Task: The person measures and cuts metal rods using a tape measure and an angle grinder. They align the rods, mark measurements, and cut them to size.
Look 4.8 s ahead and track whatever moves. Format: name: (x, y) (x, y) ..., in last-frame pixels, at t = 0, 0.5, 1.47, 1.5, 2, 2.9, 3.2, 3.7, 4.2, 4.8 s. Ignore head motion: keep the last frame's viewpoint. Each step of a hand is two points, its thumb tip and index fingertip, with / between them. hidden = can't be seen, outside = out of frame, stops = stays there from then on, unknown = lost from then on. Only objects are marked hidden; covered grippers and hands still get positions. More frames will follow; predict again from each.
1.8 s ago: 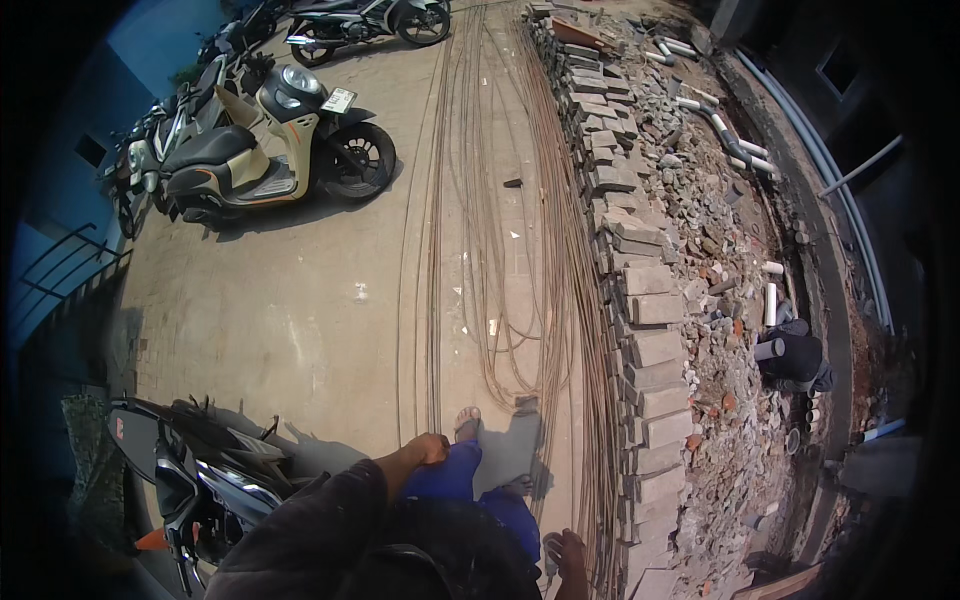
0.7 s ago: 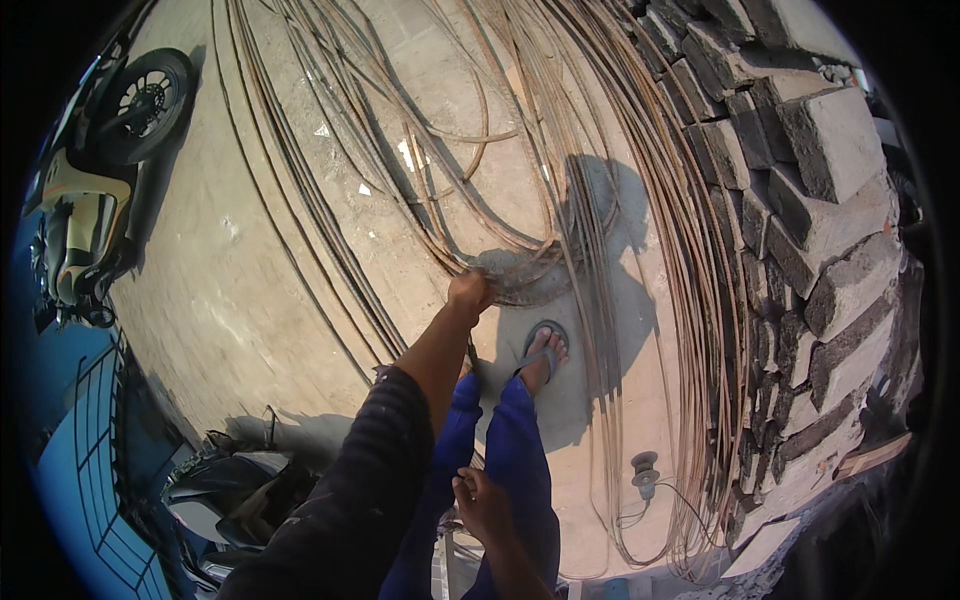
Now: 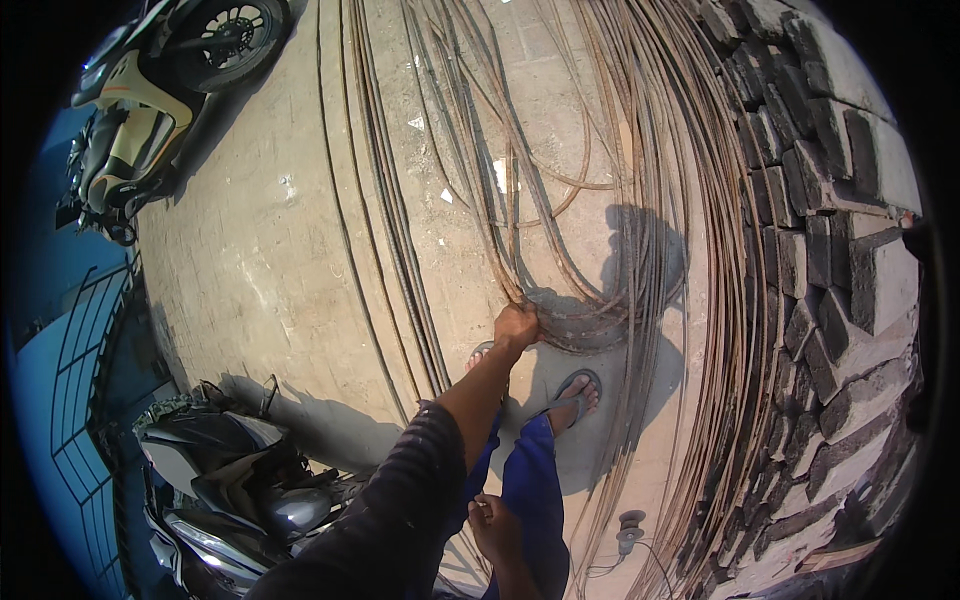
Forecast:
long bent steel rebar rod: (514, 300) (524, 306) (389, 401) (389, 403) (162, 529) outside outside outside outside outside
left hand: (530, 303)/(529, 317) (532, 297)/(538, 319) (381, 351)/(386, 380) (379, 351)/(385, 379) (72, 410)/(87, 447) outside outside outside outside outside
right hand: (469, 502)/(477, 499) (530, 449)/(543, 436) (422, 419)/(441, 412) (421, 420)/(440, 412) outside outside outside outside outside outside

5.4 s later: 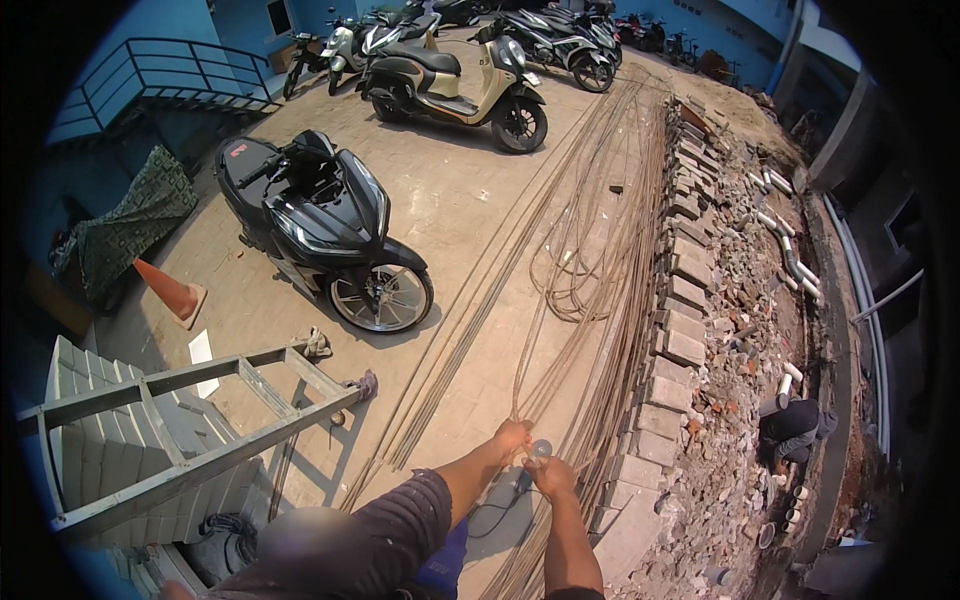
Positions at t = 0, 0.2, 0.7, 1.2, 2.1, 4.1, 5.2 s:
long bent steel rebar rod: (526, 450) (522, 429) (377, 515) outside outside outside outside
left hand: (531, 423)/(530, 428) (524, 399)/(524, 408) (374, 484)/(374, 489) (280, 573)/(281, 580) outside outside outside
right hand: (524, 462)/(535, 469) (519, 447)/(533, 457) (369, 532)/(391, 542) outside outside outside outside

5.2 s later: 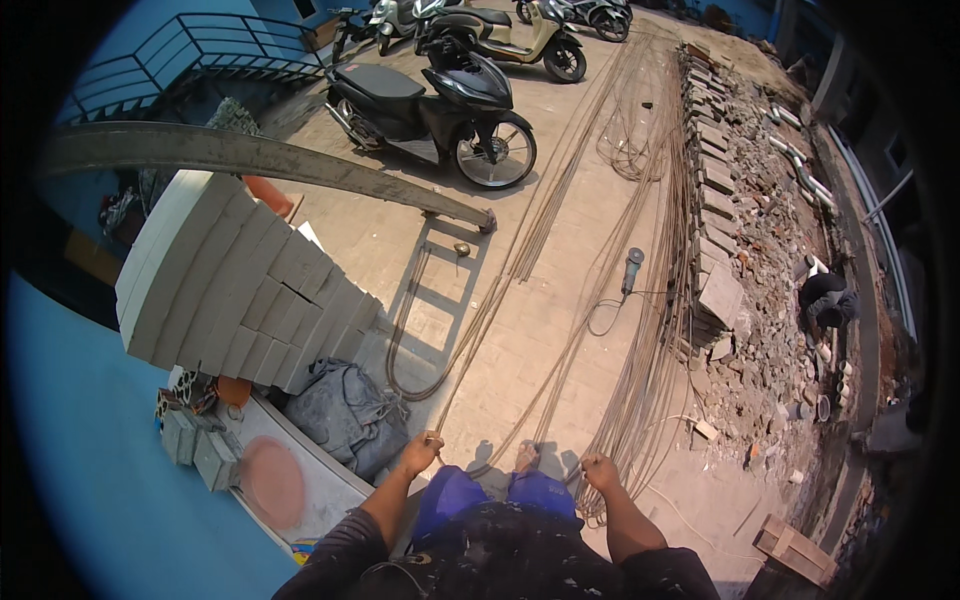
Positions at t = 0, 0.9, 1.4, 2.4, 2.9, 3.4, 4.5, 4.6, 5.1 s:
long bent steel rebar rod: (439, 424) (466, 358) (466, 358) hidden hidden hidden hidden hidden hidden
left hand: (440, 443)/(437, 439) (431, 352)/(433, 356) (466, 320)/(465, 324) (505, 191)/(505, 197) (570, 111)/(569, 115) (549, 105)/(547, 111) (597, 50)/(596, 54) (596, 50)/(595, 54) (610, 35)/(609, 37)
right hand: (582, 460)/(584, 463) (588, 422)/(584, 426) (583, 434)/(578, 437) (656, 219)/(653, 222) (636, 203)/(634, 207) (674, 104)/(672, 106) (680, 70)/(679, 71) (682, 61)/(681, 63) (669, 67)/(669, 69)

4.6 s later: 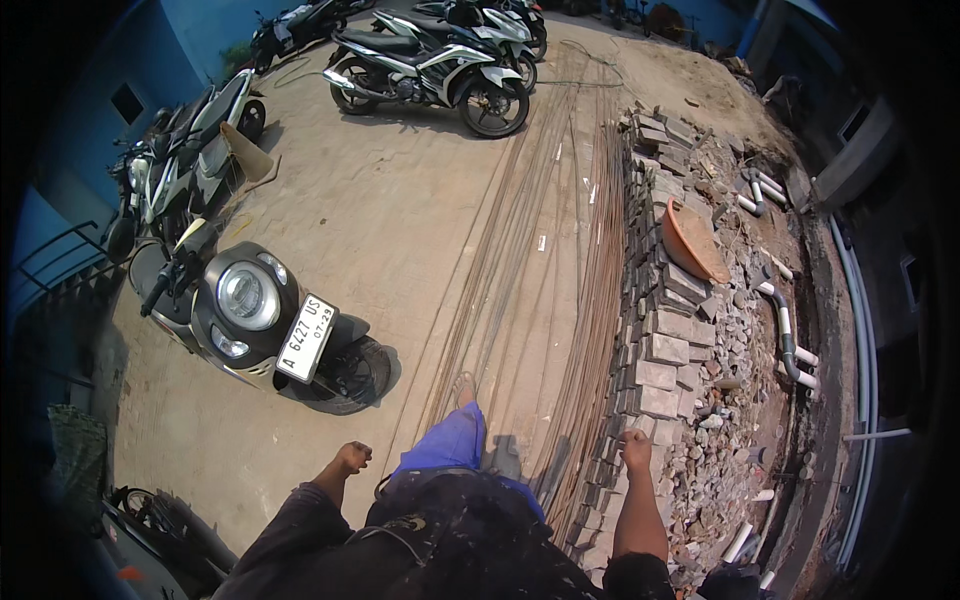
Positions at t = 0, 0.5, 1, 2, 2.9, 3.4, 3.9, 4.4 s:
left hand: (370, 451)/(372, 453) (438, 273)/(436, 275) (488, 233)/(486, 239) (552, 92)/(549, 97) (546, 78)/(545, 85) (558, 72)/(560, 76) (575, 74)/(576, 76) (569, 94)/(569, 99)
right hand: (626, 430)/(622, 432) (587, 410)/(586, 411) (648, 244)/(645, 247) (643, 157)/(642, 161) (590, 62)/(592, 65) (557, 59)/(558, 61) (555, 66)/(556, 68) (553, 103)/(551, 105)

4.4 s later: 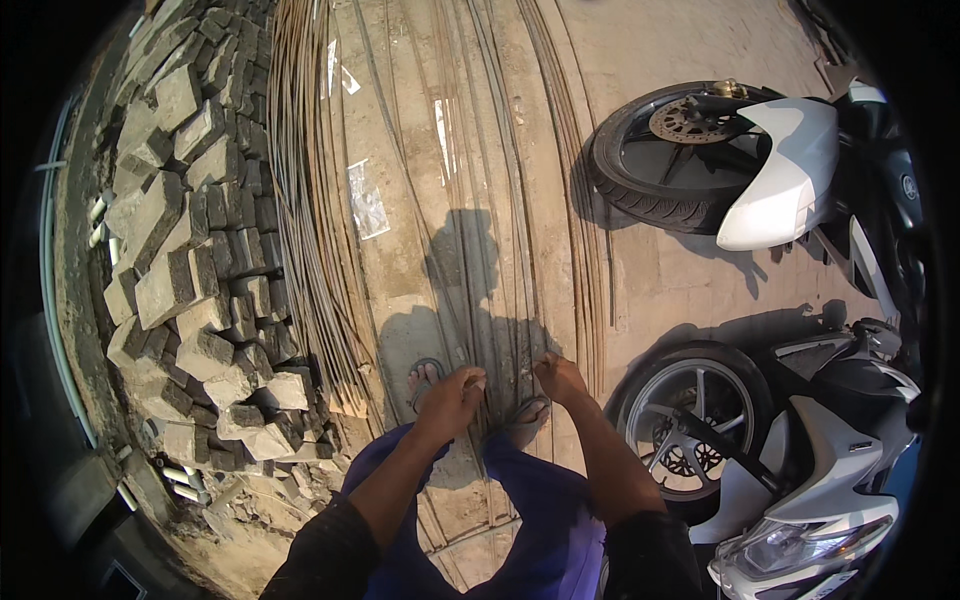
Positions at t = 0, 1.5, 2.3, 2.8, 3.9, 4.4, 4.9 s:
long bent steel rebar rod: hidden (456, 192) (387, 205) (402, 201) (409, 204) (427, 201) (474, 200)
long steel rebar rod: hidden (548, 268) (552, 234) (559, 234) (550, 211) (505, 221) (524, 215)
left hand: (486, 391)/(481, 376) (443, 248)/(450, 252) (371, 263)/(382, 269) (389, 262)/(400, 265) (402, 260)/(411, 263) (428, 253)/(431, 263) (475, 246)/(483, 259)
right hand: (536, 364)/(541, 361) (578, 329)/(588, 321) (557, 322)/(558, 318) (607, 317)/(616, 311) (558, 297)/(551, 302) (518, 327)/(510, 323) (540, 308)/(525, 306)

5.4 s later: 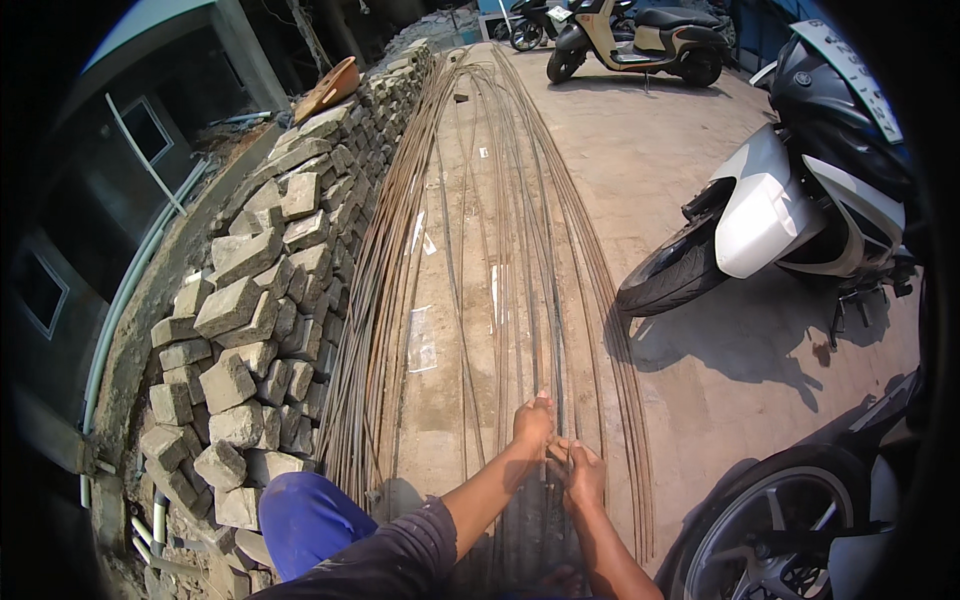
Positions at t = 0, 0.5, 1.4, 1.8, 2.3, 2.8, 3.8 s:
long bent steel rebar rod: (537, 352) (553, 390) (601, 399) (570, 386) (561, 338) (575, 340) (595, 434)
long steel rebar rod: (559, 367) (563, 391) (606, 405) (574, 393) (564, 343) (580, 346) (599, 436)
left hand: (543, 390)/(552, 403) (555, 424)/(568, 433) (607, 412)/(619, 422) (578, 430)/(588, 443) (565, 371)/(578, 388) (581, 363)/(594, 380) (587, 465)/(596, 452)
right hand: (577, 441)/(561, 441) (582, 447)/(566, 444) (665, 471)/(639, 454) (580, 454)/(572, 462) (601, 447)/(590, 460) (592, 446)/(579, 465) (603, 451)/(600, 467)

